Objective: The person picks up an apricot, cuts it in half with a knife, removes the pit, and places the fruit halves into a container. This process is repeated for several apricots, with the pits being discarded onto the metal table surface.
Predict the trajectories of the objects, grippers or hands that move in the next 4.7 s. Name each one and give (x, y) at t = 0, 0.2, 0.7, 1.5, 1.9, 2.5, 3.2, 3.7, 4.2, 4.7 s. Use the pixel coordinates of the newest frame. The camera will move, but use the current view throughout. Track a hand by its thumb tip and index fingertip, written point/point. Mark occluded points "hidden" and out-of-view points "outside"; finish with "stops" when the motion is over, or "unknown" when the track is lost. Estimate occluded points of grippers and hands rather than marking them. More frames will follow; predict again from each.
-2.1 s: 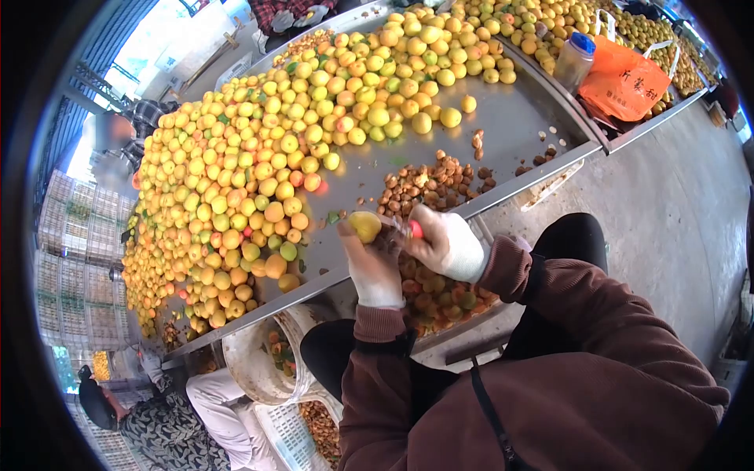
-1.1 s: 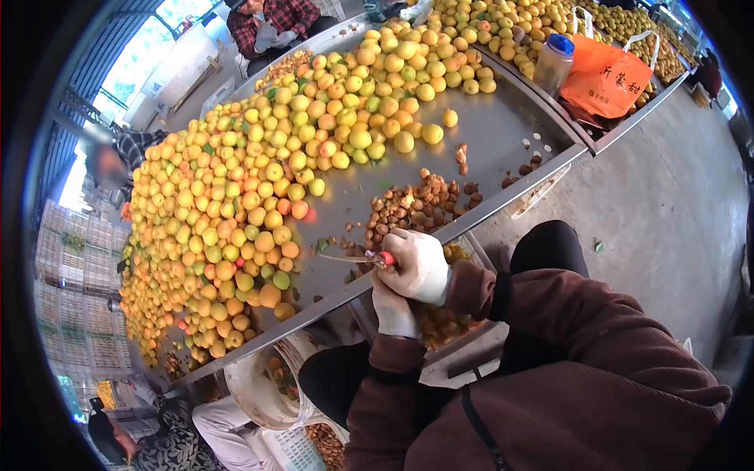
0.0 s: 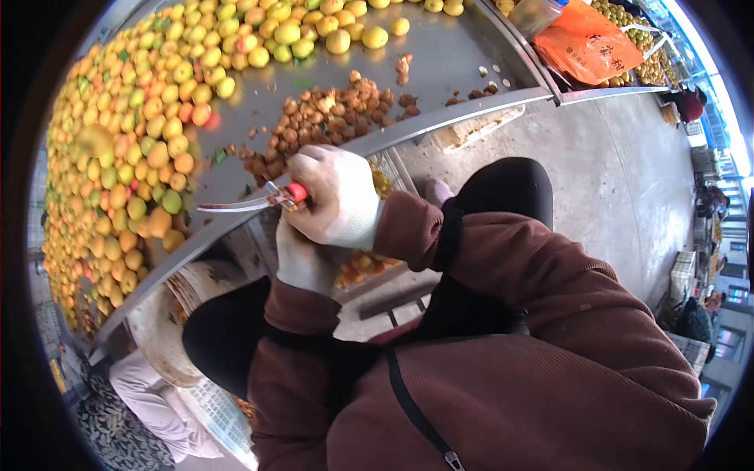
red-handled curved knife: (278, 198) (279, 251) (321, 125) (261, 152) (205, 90) (256, 84) (218, 286) (310, 78) (292, 132) (325, 111)
yellow apricot: hidden hidden (321, 196) (258, 206) (246, 215) (266, 206) hidden hidden (235, 154) (217, 135)
left hand: (290, 187)/(326, 170) (297, 205)/(334, 190) (258, 197)/(295, 196) (243, 202)/(257, 188) (217, 207)/(247, 190) (234, 189)/(275, 183) (335, 240)/(323, 224) (222, 182)/(235, 168) (246, 156)/(248, 147) (217, 126)/(226, 126)
right hand: (292, 203)/(303, 184) (289, 229)/(296, 211) (306, 164)/(306, 166) (259, 158)/(259, 165) (204, 113)/(220, 160) (223, 99)/(245, 137) (215, 267)/(214, 262) (282, 97)/(285, 104) (281, 145)/(275, 143) (297, 128)/(304, 131)

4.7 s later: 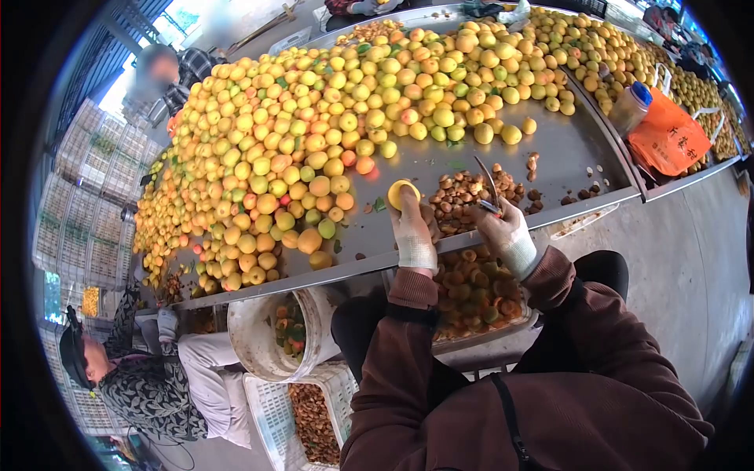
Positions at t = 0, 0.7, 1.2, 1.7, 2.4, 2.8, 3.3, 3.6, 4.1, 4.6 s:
red-handled curved knife: (496, 204) (505, 195) (493, 207) (548, 151) (573, 164) stops
bunch of brown apricot pits: (468, 194) (468, 194) (468, 194) (468, 194) (476, 200) (457, 183) (432, 174) (297, 247) (275, 452) hidden
left hand: (408, 188)/(410, 190) (462, 248)/(455, 226) (394, 206)/(376, 197) (403, 212)/(391, 202) (435, 220)/(409, 200) (449, 185)/(436, 181) (416, 166)/(420, 168) (296, 249)/(282, 239) (275, 449)/(280, 440) (336, 262)/(340, 239)
right hand: (473, 210)/(474, 212) (490, 202)/(488, 203) (481, 216)/(482, 216) (545, 156)/(554, 152) (537, 156)/(542, 149) (463, 180)/(470, 172) (441, 159)/(439, 156) (301, 238)/(293, 223) (250, 418)/(245, 412) (451, 178)/(454, 165)

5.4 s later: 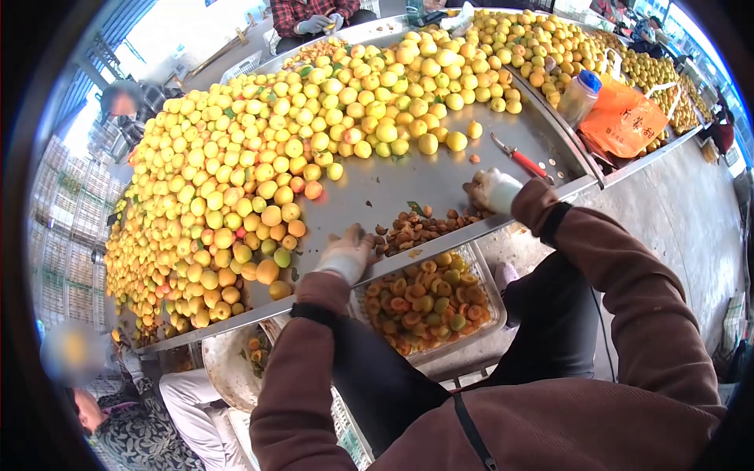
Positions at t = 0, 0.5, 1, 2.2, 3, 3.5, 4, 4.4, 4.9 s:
red-handled curved knife: (523, 160) (523, 160) (523, 160) (523, 160) (523, 160) (523, 160) (511, 161) (413, 238) (395, 250)
bunch of brown apricot pits: (422, 228) (411, 192) (247, 366) hidden hidden hidden hidden hidden hidden
handful of pits and scraps: hidden hidden (407, 258) (421, 214) (268, 418) hidden hidden hidden hidden
left hand: (371, 234)/(358, 227) (400, 185)/(399, 190) (267, 350)/(258, 346) (403, 237)/(396, 221) (286, 367)/(274, 342) outside/(271, 468) (281, 333)/(275, 313) (288, 213)/(293, 214) (292, 180)/(282, 176)
right hand: (463, 188)/(473, 188) (408, 188)/(407, 188) (276, 347)/(270, 337) (429, 221)/(429, 215) (263, 351)/(262, 342) (331, 313)/(328, 300) (517, 168)/(518, 161) (421, 200)/(425, 187) (508, 80)/(512, 84)

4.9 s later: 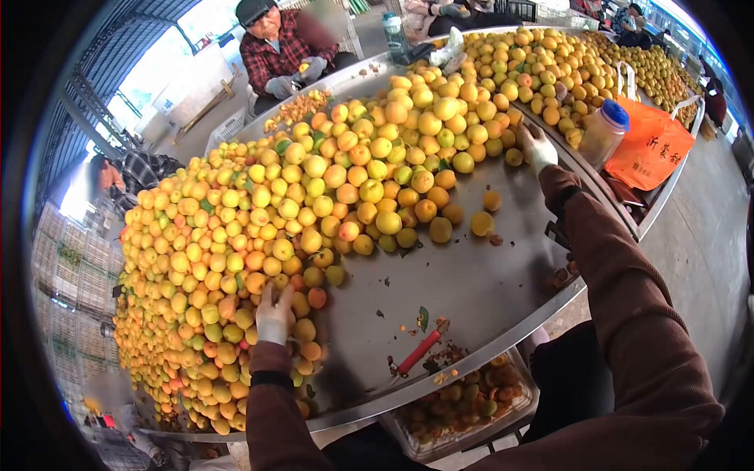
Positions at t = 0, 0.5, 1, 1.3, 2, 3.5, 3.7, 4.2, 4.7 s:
red-handled curved knife: (417, 353) (417, 353) (417, 353) (417, 353) (417, 353) (417, 353) (412, 358) (398, 368) (395, 316)
yellow apricot: hidden hidden hidden hidden (414, 345) (414, 345) (370, 374) (365, 358) (327, 386)
bunch of whole apricots: (442, 171) (450, 186) (445, 187) (445, 235) (436, 259) (445, 387) stops
left hand: (287, 291)/(276, 282) (291, 283)/(287, 275) (290, 285)/(288, 280) (298, 283)/(296, 273) (324, 290)/(315, 272) (344, 410)/(333, 393) (372, 396)/(353, 376) (353, 384)/(353, 363) (326, 445)/(306, 403)
right hand: (522, 126)/(525, 128) (516, 131)/(520, 128) (462, 134)/(454, 125) (448, 188)/(440, 184) (443, 180)/(445, 166) (445, 388)/(434, 376) (411, 397)/(417, 380) (408, 401)/(416, 371) (407, 376)/(405, 358)

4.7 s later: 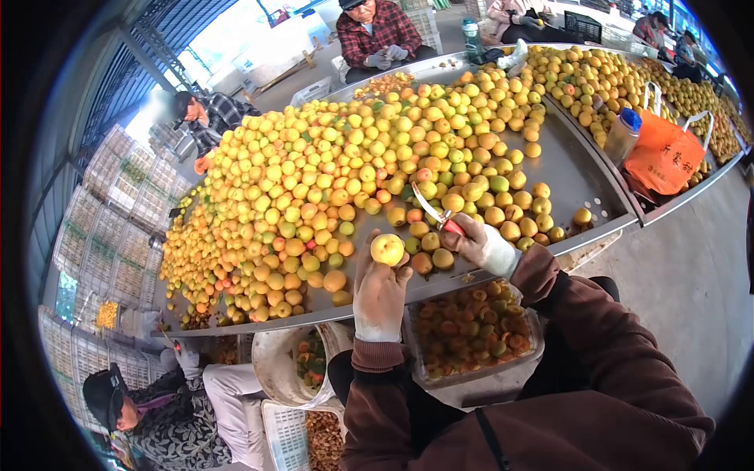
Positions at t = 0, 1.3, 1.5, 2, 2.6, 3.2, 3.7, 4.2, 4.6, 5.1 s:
red-handled curved knife: (444, 221) (452, 258) (447, 260) (446, 259) (439, 264) (431, 261) (447, 239) (442, 236) (477, 259) (466, 226)
yellow apricot: (388, 248) (429, 244) (424, 242) (421, 242) (419, 250) (413, 248) (412, 255) (431, 245) (461, 244) (448, 266)
left hand: (384, 262)/(378, 236) (433, 248)/(418, 229) (414, 242)/(426, 230) (407, 241)/(413, 227) (395, 242)/(428, 239) (393, 249)/(416, 242) (399, 252)/(415, 242) (424, 252)/(437, 246) (435, 272)/(453, 276) (431, 257)/(455, 268)
right hand: (448, 241)/(449, 232) (444, 261)/(452, 261) (441, 264)/(449, 257) (438, 264)/(443, 256) (434, 268)/(441, 259) (427, 269)/(431, 261) (435, 252)/(445, 246) (435, 243)/(449, 245) (463, 219)/(460, 240) (450, 232)/(456, 242)

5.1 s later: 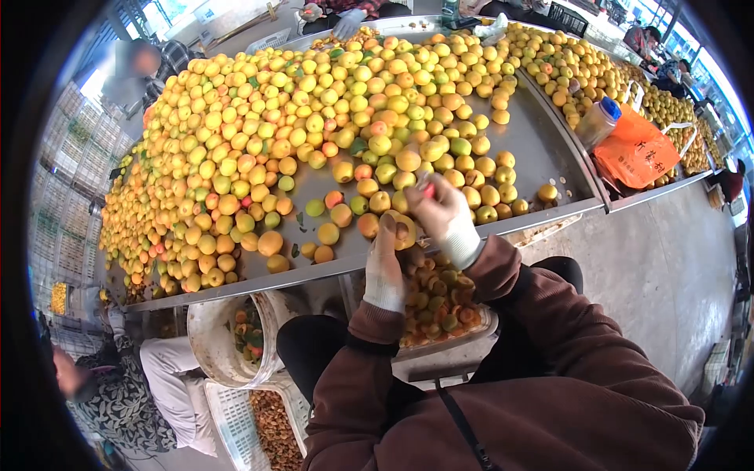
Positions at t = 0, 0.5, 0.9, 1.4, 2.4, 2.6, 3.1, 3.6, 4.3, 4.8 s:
red-handled curved knife: (425, 186) (489, 164) (460, 174) (435, 182) (473, 166) (466, 170) (466, 164) (416, 207) (435, 215) (427, 217)
yellow apricot: (401, 231) (435, 240) (435, 253) (436, 258) (421, 235) (424, 240) (425, 246) (398, 227) (367, 205) hidden
left hand: (385, 219)/(412, 234) (416, 217)/(436, 234) (426, 230)/(437, 230) (426, 233)/(436, 247) (398, 215)/(420, 230) (406, 215)/(424, 230) (418, 219)/(433, 231) (394, 212)/(403, 221) (383, 197)/(376, 192) (444, 278)/(436, 264)
right hand: (411, 190)/(416, 202) (449, 163)/(457, 182) (417, 191)/(425, 200) (400, 201)/(404, 210) (437, 170)/(448, 193) (429, 177)/(437, 188) (434, 172)/(440, 190) (387, 212)/(399, 215) (442, 222)/(448, 211) (435, 228)/(441, 218)

